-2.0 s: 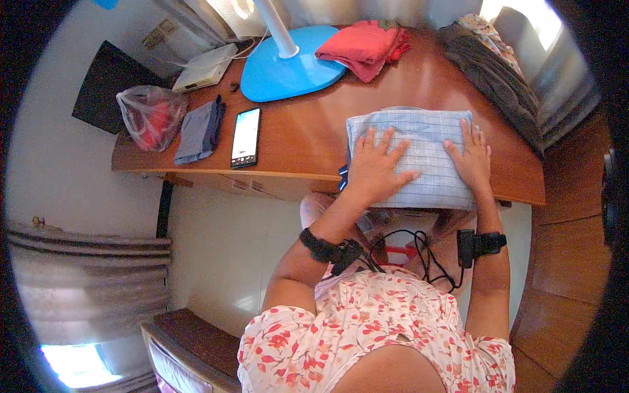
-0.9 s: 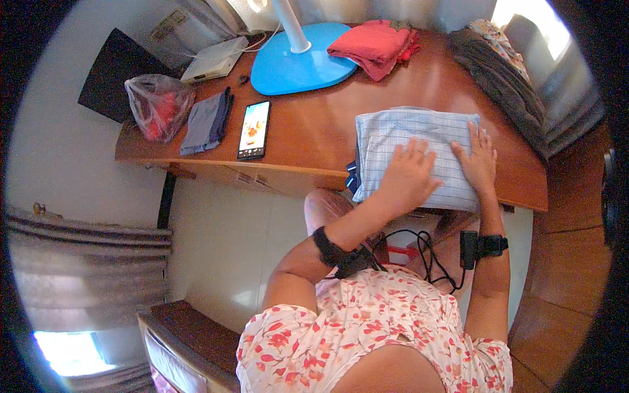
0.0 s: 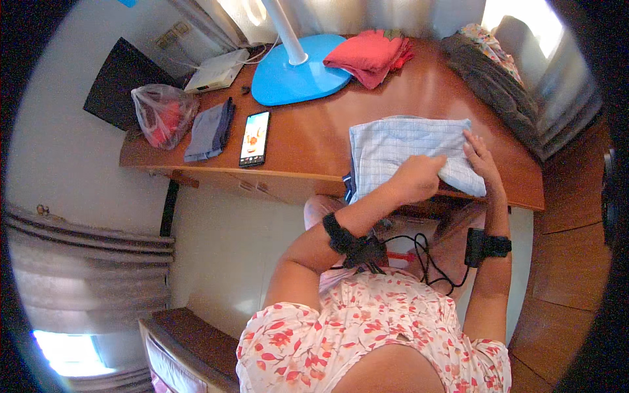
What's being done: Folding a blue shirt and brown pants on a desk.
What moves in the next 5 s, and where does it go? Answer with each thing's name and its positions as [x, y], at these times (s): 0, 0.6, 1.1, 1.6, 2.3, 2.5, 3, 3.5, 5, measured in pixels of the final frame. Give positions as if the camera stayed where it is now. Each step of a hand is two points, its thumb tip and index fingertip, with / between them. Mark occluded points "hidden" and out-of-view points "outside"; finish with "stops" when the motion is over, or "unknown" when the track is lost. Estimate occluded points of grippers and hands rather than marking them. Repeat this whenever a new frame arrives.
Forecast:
light blue plaid shirt: [413, 149] [397, 131] [391, 127] [394, 100] [421, 138] [428, 150] stops
left hand: [432, 177]/[440, 160] [384, 121]/[393, 114] [356, 113]/[354, 101] [363, 133]/[369, 128] [395, 154]/[387, 128] [390, 157]/[383, 132] [390, 168]/[384, 142] [412, 146]/[401, 119] [405, 137]/[396, 113]
right hand: [463, 148]/[464, 133] [435, 147]/[443, 126] [436, 159]/[437, 146] [451, 137]/[439, 122] [457, 182]/[450, 169] [458, 188]/[456, 175] [402, 135]/[418, 106] [408, 139]/[425, 115] [410, 141]/[435, 122]

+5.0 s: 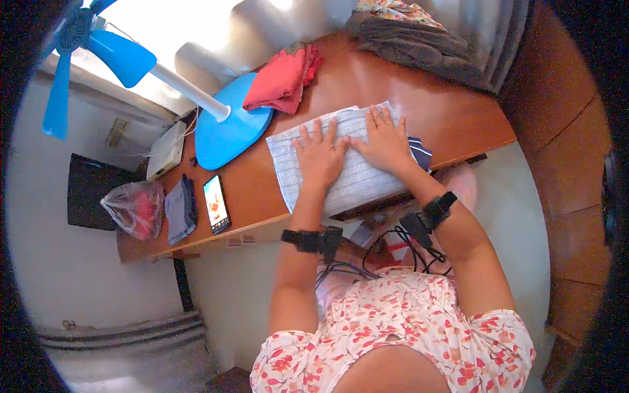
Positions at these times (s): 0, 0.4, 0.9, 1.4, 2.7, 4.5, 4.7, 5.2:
light blue plaid shirt: [351, 163] [351, 163] [351, 163] [351, 163] [331, 162] [136, 214] [147, 166] [182, 161]
left hand: [348, 140]/[331, 121] [328, 141]/[303, 126] [328, 163]/[300, 148] [350, 158]/[333, 137] [369, 188]/[367, 165] [119, 193]/[117, 190] [172, 165]/[168, 160] [176, 162]/[176, 158]
right hand: [354, 141]/[372, 111] [354, 149]/[349, 127] [353, 148]/[351, 123] [352, 143]/[354, 120] [358, 142]/[357, 116] [468, 145]/[465, 133] [462, 145]/[459, 133] [448, 141]/[445, 130]

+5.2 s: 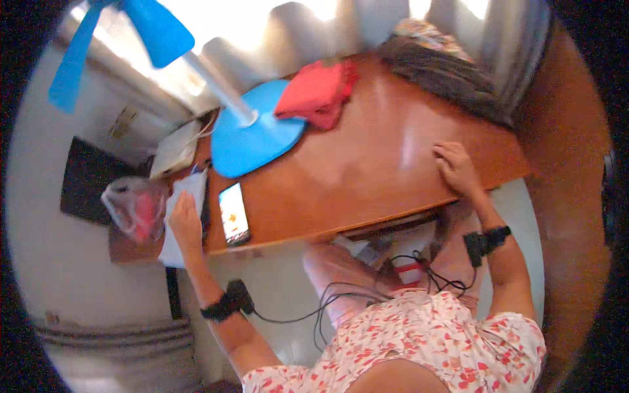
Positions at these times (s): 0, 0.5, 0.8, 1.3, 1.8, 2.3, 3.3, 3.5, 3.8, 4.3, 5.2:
light blue plaid shirt: [193, 196] [188, 233] stops
brown pants: [444, 77] [444, 77] [444, 77] [421, 72] [290, 97] [370, 165] [358, 197] [366, 194] [383, 194] [390, 195] [423, 154]
left hand: [187, 197]/[188, 194] [353, 188]/[350, 180] [350, 188]/[347, 183] [355, 189]/[354, 185] [357, 188]/[354, 182] [358, 197]/[353, 196] [302, 196]/[304, 190] [281, 183]/[271, 177] [359, 201]/[348, 178] [311, 186]/[313, 170] [329, 100]/[320, 80]
right hand: [442, 160]/[438, 150] [413, 163]/[409, 152] [435, 110]/[439, 98] [456, 110]/[459, 104] [409, 94]/[403, 74] [426, 121]/[441, 90] [401, 200]/[394, 187] [399, 181]/[387, 168] [400, 183]/[398, 169] [423, 170]/[425, 156] [407, 166]/[412, 144]

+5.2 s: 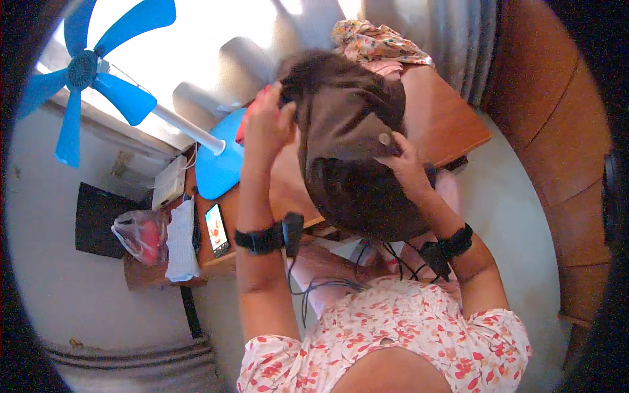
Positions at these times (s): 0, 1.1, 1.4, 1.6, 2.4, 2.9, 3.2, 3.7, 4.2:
brown pants: [349, 138] [338, 138] [336, 142] [336, 146] [325, 163] [345, 160] [345, 160] [351, 159] [352, 161]
left hand: [289, 103]/[279, 86] [273, 160]/[268, 148] [352, 186]/[357, 177] [353, 194]/[355, 189] [339, 167]/[332, 151] [358, 186]/[347, 163] [358, 182]/[347, 158] [369, 195]/[360, 172] [365, 194]/[351, 174]
right hand: [375, 157]/[379, 135] [408, 150]/[398, 127] [374, 201]/[362, 171] [381, 210]/[367, 192] [359, 205]/[349, 192] [393, 175]/[385, 159] [397, 174]/[389, 159] [400, 173]/[393, 157] [402, 176]/[395, 159]

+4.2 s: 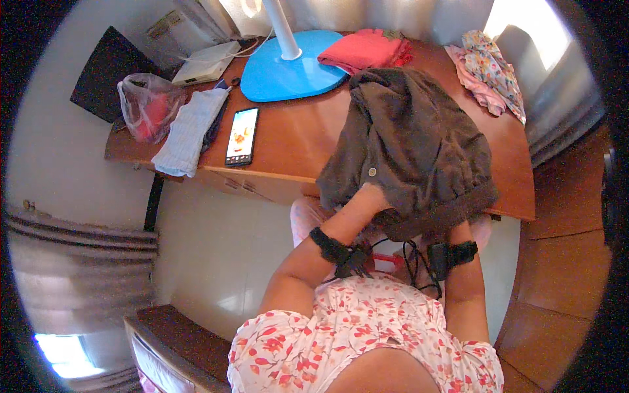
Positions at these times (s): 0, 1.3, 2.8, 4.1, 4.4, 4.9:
left hand: [418, 188]/[413, 161] [379, 198]/[378, 196] [366, 174]/[364, 167] [344, 173]/[343, 153] [346, 176]/[347, 156] [347, 177]/[349, 158]
right hand: [439, 187]/[443, 170] [426, 186]/[432, 169] [419, 187]/[425, 171] [426, 190]/[432, 174] stops

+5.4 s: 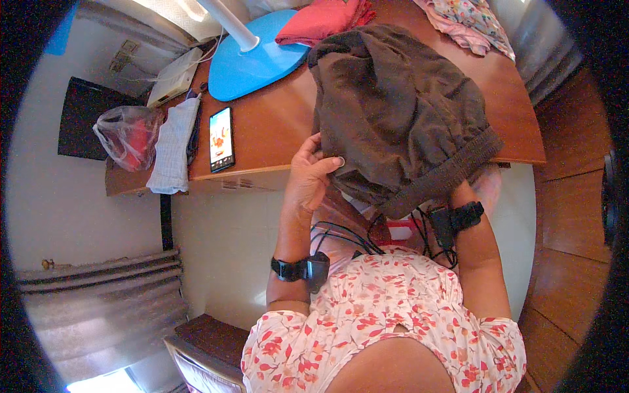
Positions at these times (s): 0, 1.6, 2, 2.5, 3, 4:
brown pants: [401, 114] [374, 105] [374, 95] [363, 107] [360, 106] [418, 112]
left hand: [341, 159]/[331, 131] [286, 91]/[285, 77] [299, 87]/[287, 68] [350, 141]/[344, 114] [344, 148]/[347, 127] [385, 147]/[410, 137]

